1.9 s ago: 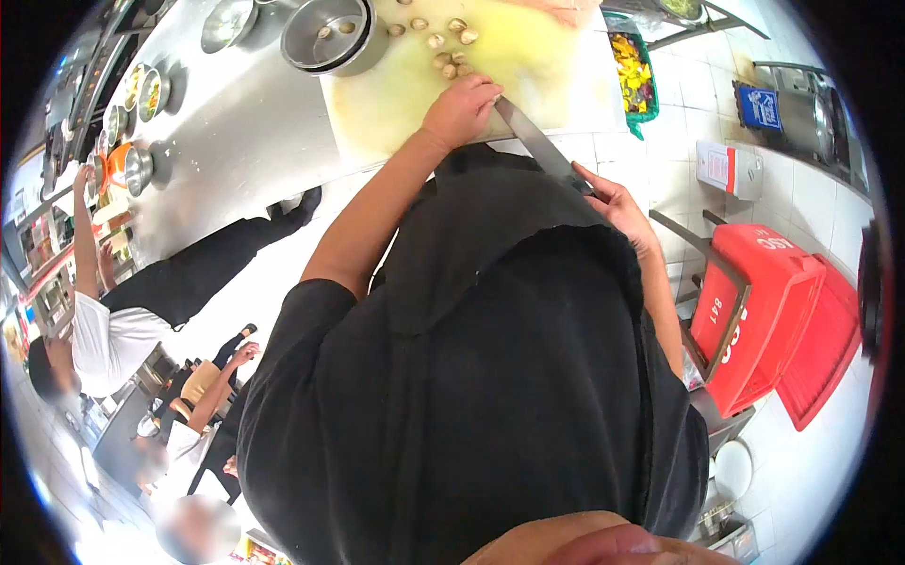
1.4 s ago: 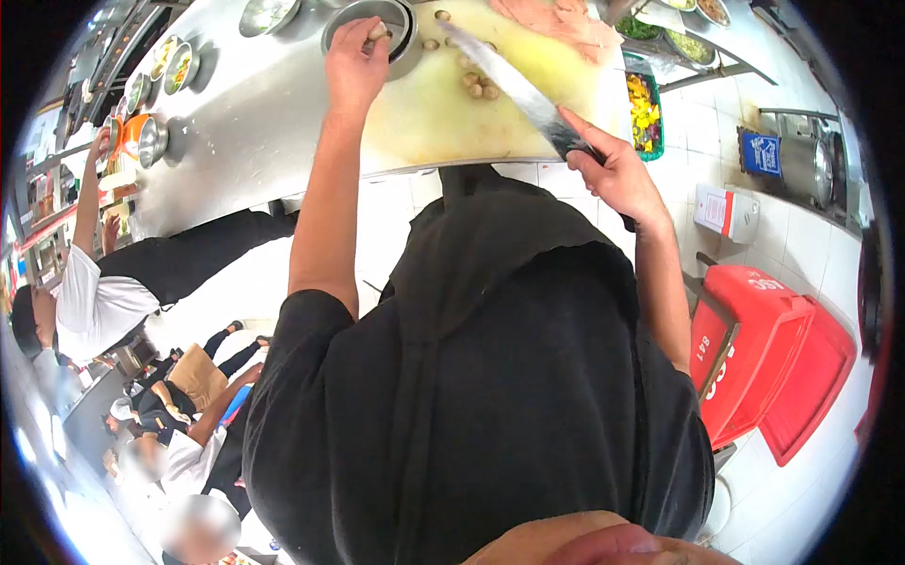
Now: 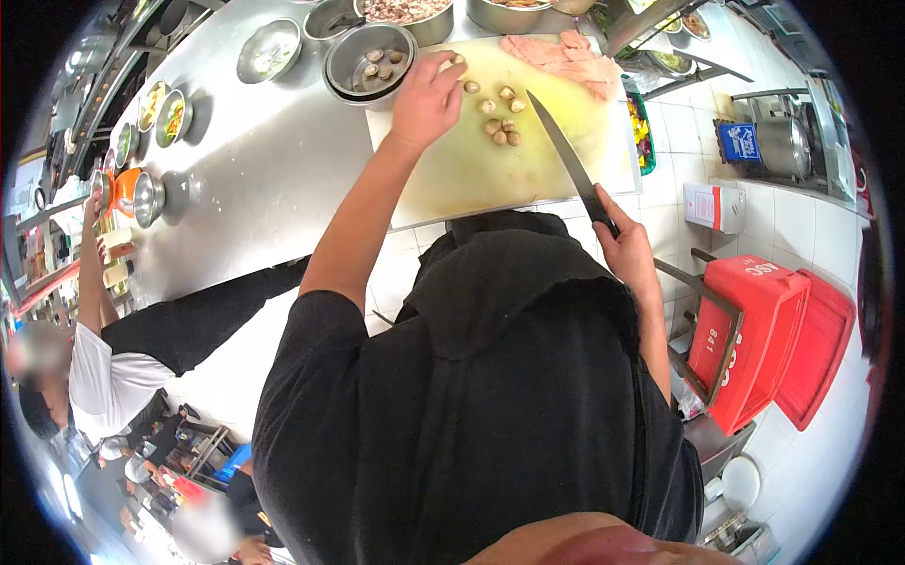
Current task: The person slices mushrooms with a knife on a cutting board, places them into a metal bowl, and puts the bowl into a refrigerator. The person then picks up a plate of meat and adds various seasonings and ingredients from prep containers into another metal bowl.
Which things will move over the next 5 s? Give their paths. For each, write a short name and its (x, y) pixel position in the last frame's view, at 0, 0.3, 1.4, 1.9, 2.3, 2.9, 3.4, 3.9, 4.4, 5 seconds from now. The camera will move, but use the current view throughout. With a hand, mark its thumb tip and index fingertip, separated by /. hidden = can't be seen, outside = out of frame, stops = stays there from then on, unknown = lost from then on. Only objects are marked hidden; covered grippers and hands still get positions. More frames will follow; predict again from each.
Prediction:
large black-handled knife: (578, 172) (576, 175) (533, 176) (509, 188) (508, 183) (542, 209) (565, 210) (569, 207) (537, 221) (547, 145)
small brown mushroom: (458, 59) (461, 53) (453, 153) (451, 152) (447, 151) hidden hidden hidden (476, 154) (385, 59)
left hand: (458, 86)/(465, 67) (460, 72)/(466, 58) (454, 158)/(453, 151) (450, 156)/(449, 153) (447, 157)/(448, 153) (460, 160)/(469, 151) (466, 156)/(471, 151) (465, 155)/(471, 148) (474, 157)/(478, 152) (389, 67)/(386, 56)
right hand: (599, 227)/(598, 189) (595, 229)/(597, 191) (567, 221)/(556, 183) (549, 226)/(528, 192) (552, 215)/(527, 184) (590, 250)/(569, 218) (586, 259)/(584, 221) (584, 253)/(585, 214) (563, 252)/(556, 217) (573, 192)/(566, 146)

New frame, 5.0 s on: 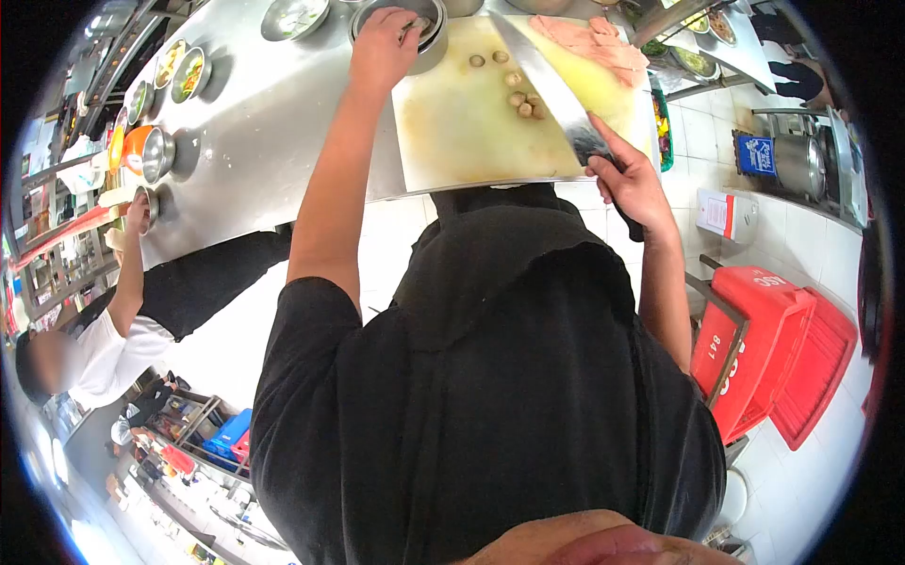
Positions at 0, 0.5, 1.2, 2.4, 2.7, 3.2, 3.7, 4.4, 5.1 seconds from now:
large black-handled knife: (570, 116) (595, 151) (549, 148) (563, 185) (543, 176) (552, 103) (594, 158) (596, 149) (592, 165)
small pale mushroom: (513, 79) (514, 77) (487, 114) (484, 112) (487, 111) (407, 20) hidden hidden hidden
left hand: (420, 28)/(418, 18) (515, 82)/(517, 70) (487, 118)/(485, 112) (479, 118)/(482, 105) (484, 112)/(489, 102) (408, 25)/(408, 8) (537, 84)/(540, 74) (554, 81)/(550, 74) (548, 80)/(546, 74)
right hand: (593, 163)/(588, 119) (605, 194)/(610, 154) (577, 190)/(567, 152) (594, 229)/(587, 192) (569, 206)/(562, 173) (576, 147)/(568, 100) (603, 189)/(604, 155) (603, 182)/(606, 147) (606, 204)/(604, 171)

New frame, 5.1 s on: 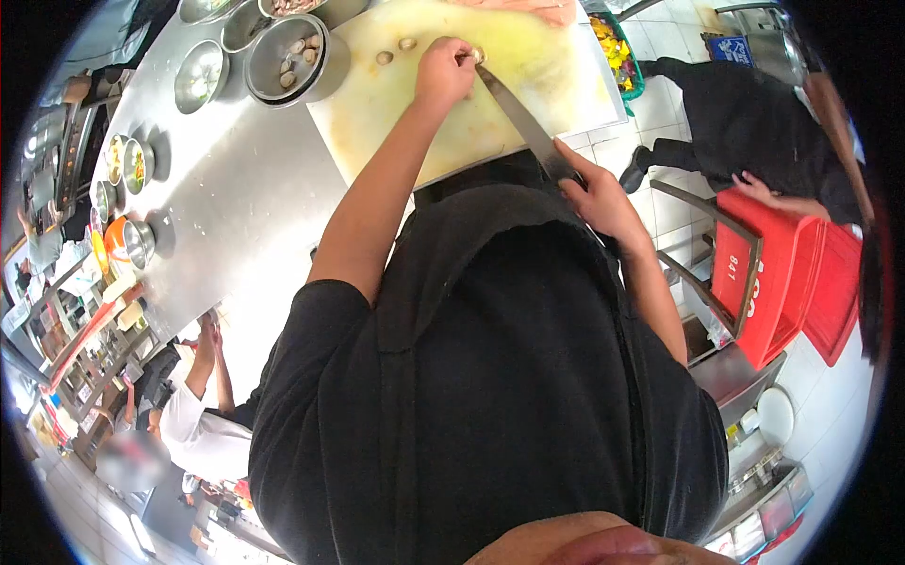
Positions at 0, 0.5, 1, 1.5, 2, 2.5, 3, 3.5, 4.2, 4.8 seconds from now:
large black-handled knife: (542, 144) (535, 143) (515, 85) (518, 89) (509, 63) (521, 70) (579, 113) (533, 115) (489, 67) (488, 58)
small brown mushroom: (465, 58) (474, 56) (329, 43) hidden hidden hidden hidden hidden hidden hidden
small brown mushroom: (477, 54) (477, 54) (477, 54) (477, 54) (440, 44) (445, 44) (462, 37) (445, 41) hidden hidden
left hand: (471, 57)/(468, 50) (481, 58)/(476, 46) (337, 49)/(324, 39) (391, 64)/(384, 53) (443, 49)/(436, 45) (446, 51)/(439, 46) (456, 53)/(456, 33) (445, 45)/(446, 31) (365, 63)/(355, 49) (400, 53)/(400, 47)
right hand: (567, 185)/(558, 146) (551, 168)/(543, 129) (542, 126)/(528, 76) (557, 124)/(534, 88) (564, 92)/(530, 64) (562, 96)/(531, 67) (599, 145)/(590, 108) (548, 133)/(531, 96) (533, 90)/(502, 60) (537, 82)/(503, 56)

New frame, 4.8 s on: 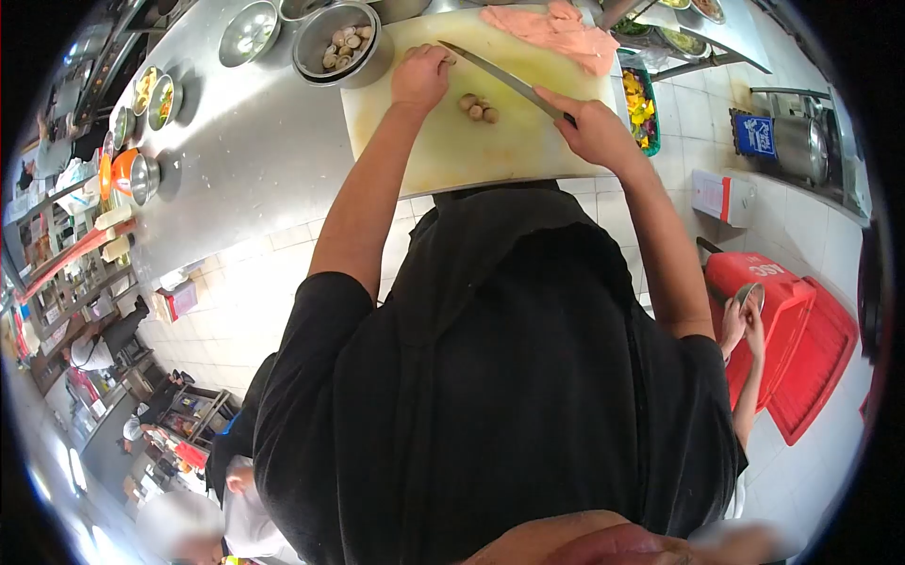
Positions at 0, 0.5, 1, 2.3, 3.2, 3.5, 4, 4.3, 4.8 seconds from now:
large black-handled knife: (523, 89) (508, 84) (530, 110) (546, 125) (514, 146) (485, 148) (486, 155) (499, 169) (554, 210)
small brown mushroom: (425, 63) (425, 63) (425, 63) hidden (432, 120) (429, 123) (424, 125) (435, 125) (454, 124)
left hand: (443, 64)/(445, 58) (445, 65)/(448, 62) (456, 70)/(467, 62) (432, 66)/(429, 49) (432, 124)/(430, 117) (430, 126)/(431, 122) (429, 125)/(427, 119) (435, 128)/(443, 117) (447, 136)/(457, 126)
right hand: (561, 122)/(537, 91) (544, 108)/(518, 82) (569, 144)/(548, 113) (574, 169)/(567, 130) (548, 190)/(538, 153) (529, 186)/(508, 151) (525, 188)/(502, 155) (544, 207)/(522, 174) (579, 248)/(570, 215)

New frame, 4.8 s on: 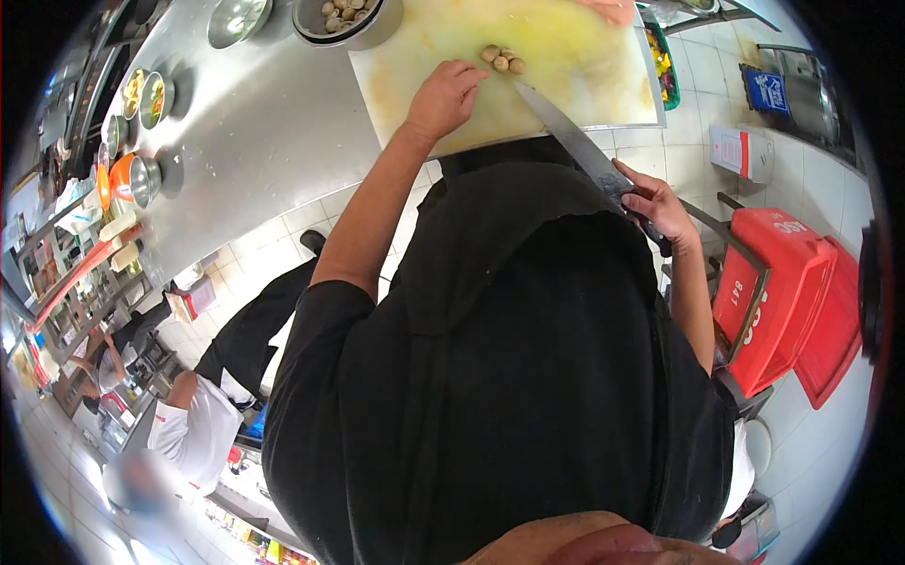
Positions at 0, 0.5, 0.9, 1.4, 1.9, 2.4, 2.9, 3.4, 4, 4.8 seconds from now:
large black-handled knife: (595, 161) (607, 169) (585, 168) (520, 104) (565, 146) (580, 134) (555, 124) (556, 110) (588, 148) (563, 143)
small brown mushroom: (482, 75) (536, 85) (521, 89) hidden hidden hidden hidden hidden hidden hidden
left hand: (475, 88)/(485, 76) (510, 93)/(519, 80) (517, 98)/(531, 91) (358, 17)/outside (460, 62)/(464, 50) (491, 55)/(495, 50) (499, 59)/(501, 53) (497, 56)/(500, 55) (502, 61)/(498, 51) (504, 63)/(502, 50)
right hand: (625, 201)/(612, 166) (625, 201)/(619, 170) (608, 198)/(598, 163) (562, 147)/(542, 95) (603, 195)/(590, 153) (600, 180)/(597, 140) (580, 174)/(576, 130) (586, 157)/(573, 114) (604, 190)/(603, 150) (581, 175)/(574, 132)

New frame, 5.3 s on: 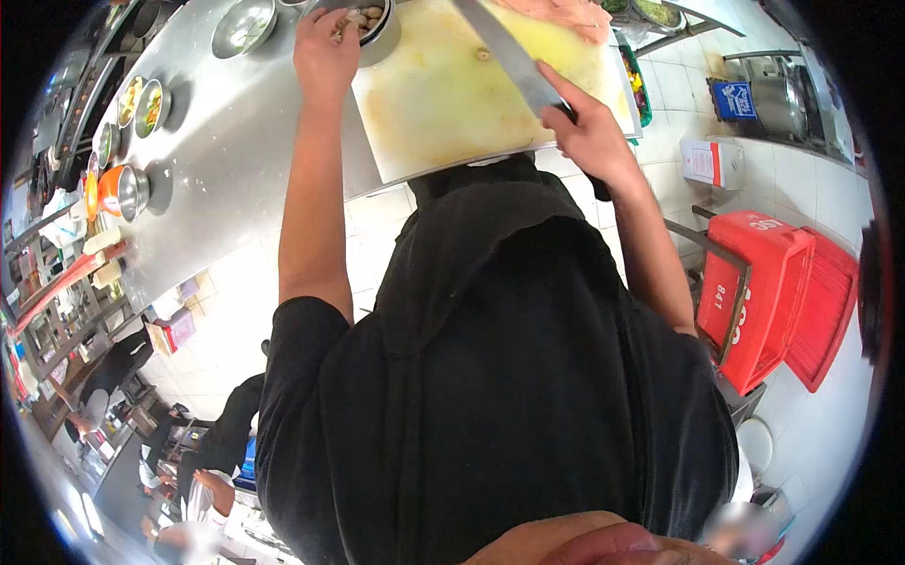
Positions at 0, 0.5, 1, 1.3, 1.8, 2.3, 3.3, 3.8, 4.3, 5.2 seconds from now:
large black-handled knife: (532, 82) (531, 112) (524, 106) (526, 117) (561, 146) (571, 132) (554, 103) (548, 94) (554, 115) (632, 128)
left hand: (351, 25)/(342, 13) (478, 60)/(480, 53) (478, 54)/(479, 51) (478, 54)/(480, 49) (481, 60)/(488, 58) (373, 13)/(375, 1) (503, 53)/(504, 48) (504, 52)/(504, 51) (507, 58)/(519, 53) (390, 9)/outside
right hand: (548, 111)/(537, 64) (550, 149)/(546, 107) (543, 143)/(536, 105) (546, 157)/(539, 118) (583, 189)/(577, 149) (582, 165)/(581, 128) (578, 151)/(571, 114) (572, 135)/(562, 100) (576, 159)/(567, 122) (648, 168)/(648, 131)

